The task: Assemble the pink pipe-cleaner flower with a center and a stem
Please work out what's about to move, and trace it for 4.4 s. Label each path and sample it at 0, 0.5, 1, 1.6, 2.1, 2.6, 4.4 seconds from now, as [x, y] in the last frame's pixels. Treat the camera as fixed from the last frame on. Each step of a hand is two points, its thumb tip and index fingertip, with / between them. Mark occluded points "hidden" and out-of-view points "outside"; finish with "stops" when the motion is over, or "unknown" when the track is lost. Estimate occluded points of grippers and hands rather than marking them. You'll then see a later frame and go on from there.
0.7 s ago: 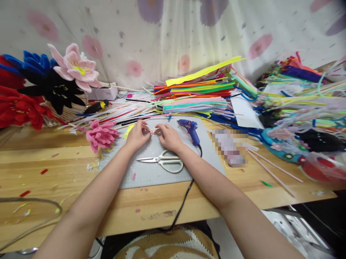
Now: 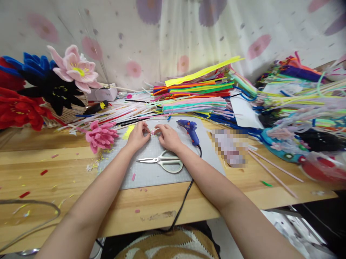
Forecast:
pink pipe-cleaner flower: [101, 135] [101, 135] [101, 135] [101, 135] [101, 135] [101, 135] [55, 144]
left hand: [149, 134]/[147, 127] [147, 134]/[146, 126] [145, 136]/[149, 124] [146, 137]/[150, 124] [140, 131]/[142, 121] [123, 126]/[116, 121] [63, 145]/[63, 140]
right hand: [162, 136]/[154, 128] [162, 136]/[154, 128] [162, 136]/[154, 127] [162, 136]/[154, 126] [164, 133]/[158, 125] [162, 132]/[159, 132] [169, 139]/[172, 146]

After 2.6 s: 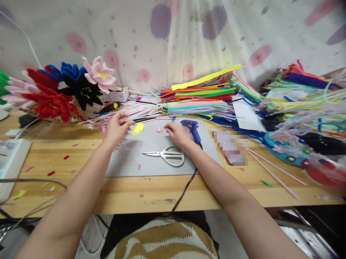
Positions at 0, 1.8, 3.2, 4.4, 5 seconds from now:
pink pipe-cleaner flower: [105, 129] [78, 133] [81, 143] stops
white paper sheet: [248, 116] [248, 116] [248, 116] [251, 95] [263, 56]
left hand: [133, 121]/[128, 117] [85, 134]/[85, 130] [128, 124]/[125, 117] [127, 127]/[126, 118] [141, 119]/[138, 112]
right hand: [167, 129]/[164, 129] [173, 136]/[175, 143] [217, 134]/[221, 137] [258, 103]/[257, 104] outside/[302, 9]

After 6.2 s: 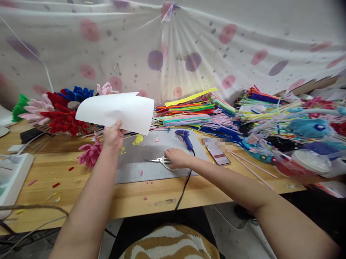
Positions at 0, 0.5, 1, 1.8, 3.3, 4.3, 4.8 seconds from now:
white paper sheet: [116, 112] [109, 116] [115, 122] [118, 122] [100, 100] [207, 111] [232, 114]
white-handled scissors: [163, 160] [167, 138] [158, 137] [154, 138] [158, 130] [224, 120] [248, 117]
left hand: [123, 119]/[118, 112] [114, 130]/[109, 123] [116, 135]/[112, 128] [117, 129]/[110, 122] [97, 108]/[91, 94] [143, 148]/[141, 144] [141, 157]/[139, 150]
right hand: [170, 165]/[166, 159] [164, 144]/[165, 142] [155, 142]/[156, 144] [151, 144]/[157, 144] [154, 136]/[158, 134] unknown

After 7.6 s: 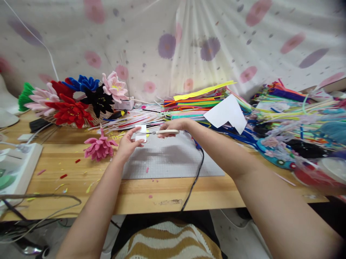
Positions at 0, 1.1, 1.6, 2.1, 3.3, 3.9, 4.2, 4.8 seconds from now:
white paper sheet: [227, 114] [231, 110] [240, 105] [238, 110] stops
white-handled scissors: [161, 132] [212, 119] [226, 110] [206, 91] [158, 144] [157, 144] [158, 145] [160, 145]
small white paper cutout: [141, 135] [125, 129] [137, 131] [148, 135] [144, 134] [144, 136] [143, 137] [141, 137]
left hand: [146, 140]/[142, 127] [128, 134]/[126, 126] [137, 135]/[137, 131] [150, 138]/[143, 135] [146, 136]/[144, 135] [146, 138]/[142, 138] [145, 138]/[140, 138] [142, 138]/[137, 137]
right hand: [157, 139]/[163, 139] [212, 124]/[218, 116] [225, 115]/[230, 111] [196, 99]/[205, 99] [151, 145]/[156, 148] [152, 147]/[157, 150] [154, 149]/[160, 151] [155, 151]/[162, 152]

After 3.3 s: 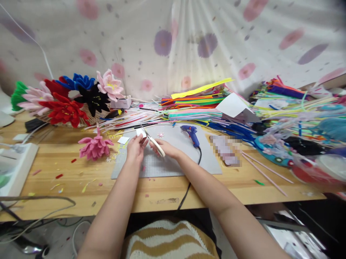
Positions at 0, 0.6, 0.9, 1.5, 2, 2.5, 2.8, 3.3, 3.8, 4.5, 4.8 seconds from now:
left hand: [142, 135]/[141, 134] [143, 137]/[138, 137] [141, 137]/[137, 137] [138, 137]/[133, 136] [141, 137]/[134, 134] [138, 135]/[134, 135] [143, 135]/[141, 136] [146, 135]/[142, 135] [142, 134]/[137, 134] stops
right hand: [147, 144]/[152, 147] [149, 146]/[154, 149] [150, 148]/[157, 150] [152, 150]/[159, 151] [152, 149]/[159, 149] [152, 152]/[158, 151] [151, 151]/[157, 150] [151, 147]/[158, 148] [152, 152]/[159, 151] [151, 148]/[158, 149] [152, 148]/[159, 149]

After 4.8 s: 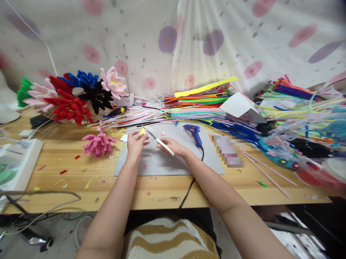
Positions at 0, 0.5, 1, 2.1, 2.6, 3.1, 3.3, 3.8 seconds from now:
white-handled scissors: [160, 142] [160, 142] [157, 143] [171, 135] [180, 134] [182, 136] stops
small white paper cutout: [143, 132] [142, 131] [135, 134] [140, 132] [155, 129] [154, 132] [157, 135] [157, 135]
left hand: [148, 134]/[139, 132] [145, 134]/[136, 132] [138, 134]/[129, 133] [141, 132]/[134, 132] [158, 128]/[151, 128] [156, 132]/[153, 129] [158, 135]/[156, 133] [158, 136]/[158, 133]
right hand: [155, 147]/[162, 147] [156, 147]/[161, 148] [152, 150]/[158, 148] [172, 140]/[174, 141] [179, 140]/[183, 135] [170, 136]/[171, 135] [158, 134]/[162, 132] [156, 135]/[160, 133]

